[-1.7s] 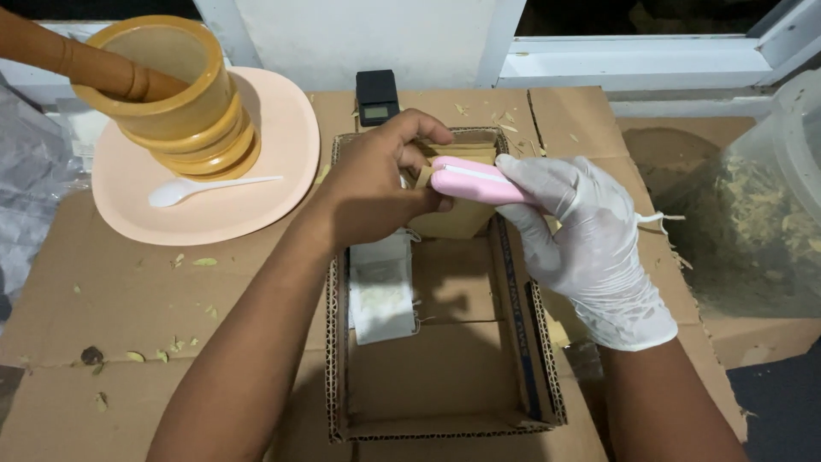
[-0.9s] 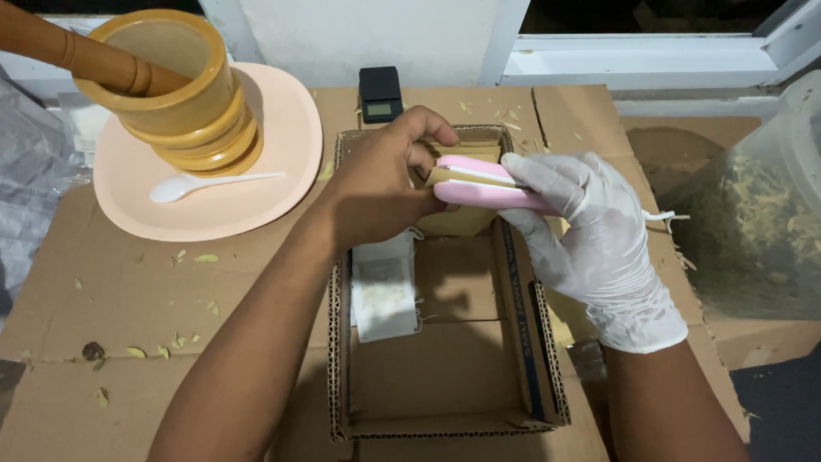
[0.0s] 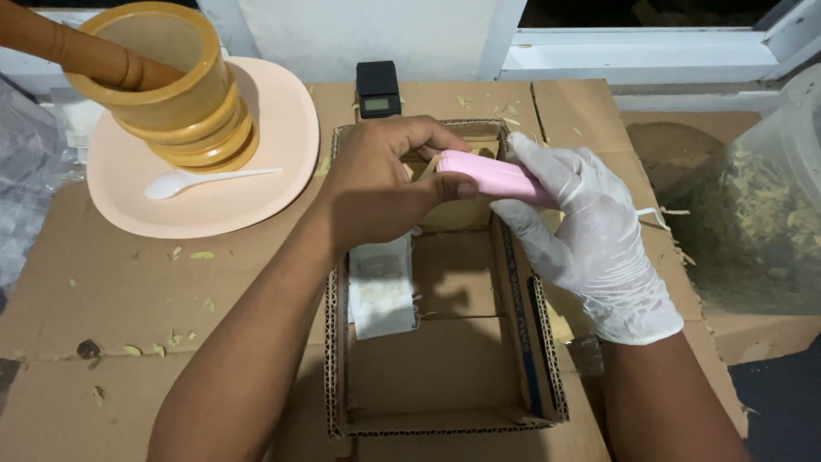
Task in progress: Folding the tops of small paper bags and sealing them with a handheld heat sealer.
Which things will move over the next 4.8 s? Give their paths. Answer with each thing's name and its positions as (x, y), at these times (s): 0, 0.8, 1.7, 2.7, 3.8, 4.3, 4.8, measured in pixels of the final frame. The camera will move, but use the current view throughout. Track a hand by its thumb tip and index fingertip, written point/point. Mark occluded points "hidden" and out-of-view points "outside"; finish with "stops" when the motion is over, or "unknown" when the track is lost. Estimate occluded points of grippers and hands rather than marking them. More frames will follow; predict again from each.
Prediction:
pink handheld heat sealer: (495, 178) (493, 195) (490, 194) (497, 186) stops
small brown paper bag: (453, 209) (460, 213) (471, 215) (466, 210) (460, 210) stops
left hand: (483, 186)/(469, 161) (484, 210)/(473, 192) (493, 213)/(454, 204) (464, 229)/(462, 177) (482, 201)/(475, 179) (494, 205)/(487, 180) (487, 208)/(481, 177)
right hand: (506, 201)/(516, 142) (501, 189)/(483, 183) (494, 190)/(467, 176) (509, 196)/(509, 170) (506, 190)/(498, 177) (515, 190)/(493, 176) (506, 200)/(509, 167)

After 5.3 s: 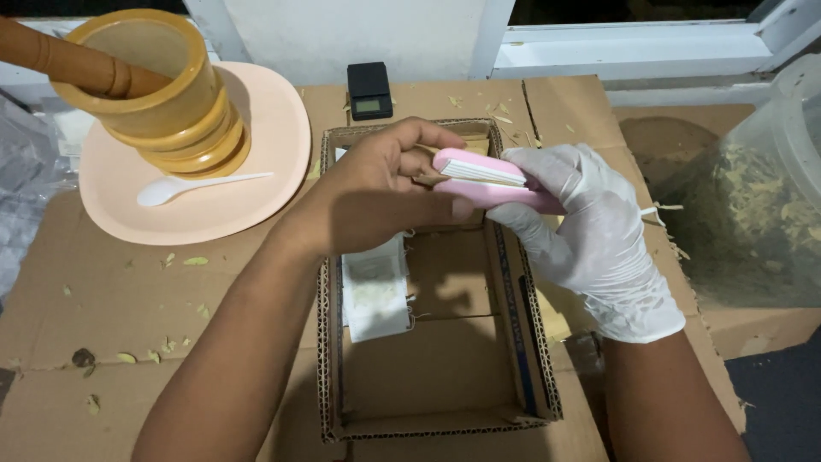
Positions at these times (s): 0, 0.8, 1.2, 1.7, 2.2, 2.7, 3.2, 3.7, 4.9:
pink handheld heat sealer: (494, 182) (489, 191) (487, 198) (491, 200) (492, 198) (483, 190) (482, 193) (480, 196) (482, 202)
small brown paper bag: (443, 190) (435, 197) (428, 207) (452, 217) (465, 231) (464, 212) (462, 214) (463, 220) (461, 221)
left hand: (471, 214)/(466, 155) (471, 229)/(472, 174) (477, 240)/(485, 186) (470, 255)/(485, 199) (467, 232)/(465, 198) (451, 207)/(456, 193) (451, 207)/(453, 197) (455, 220)/(455, 203) (447, 213)/(454, 194)
right hand: (494, 205)/(508, 154) (491, 209)/(498, 168) (497, 205)/(489, 179) (493, 198)/(470, 180) (495, 199)/(473, 184) (494, 185)/(463, 177) (494, 184)/(490, 207) (495, 195)/(498, 202) (491, 203)/(499, 216)

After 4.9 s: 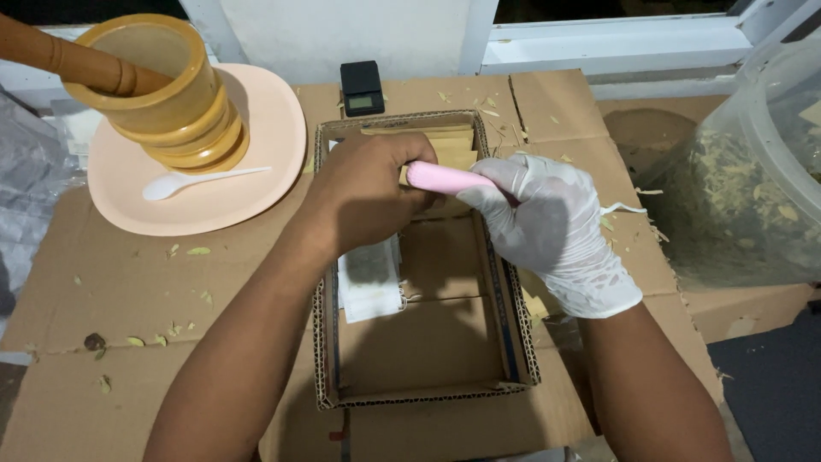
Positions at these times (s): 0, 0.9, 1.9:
pink handheld heat sealer: (459, 182) (511, 124) (487, 141)
small brown paper bag: (443, 203) (441, 184) (430, 180)
left hand: (429, 195)/(437, 178) (433, 178)/(426, 134) (410, 181)/(411, 147)
right hand: (467, 182)/(476, 196) (515, 149)/(527, 112) (487, 167)/(504, 125)

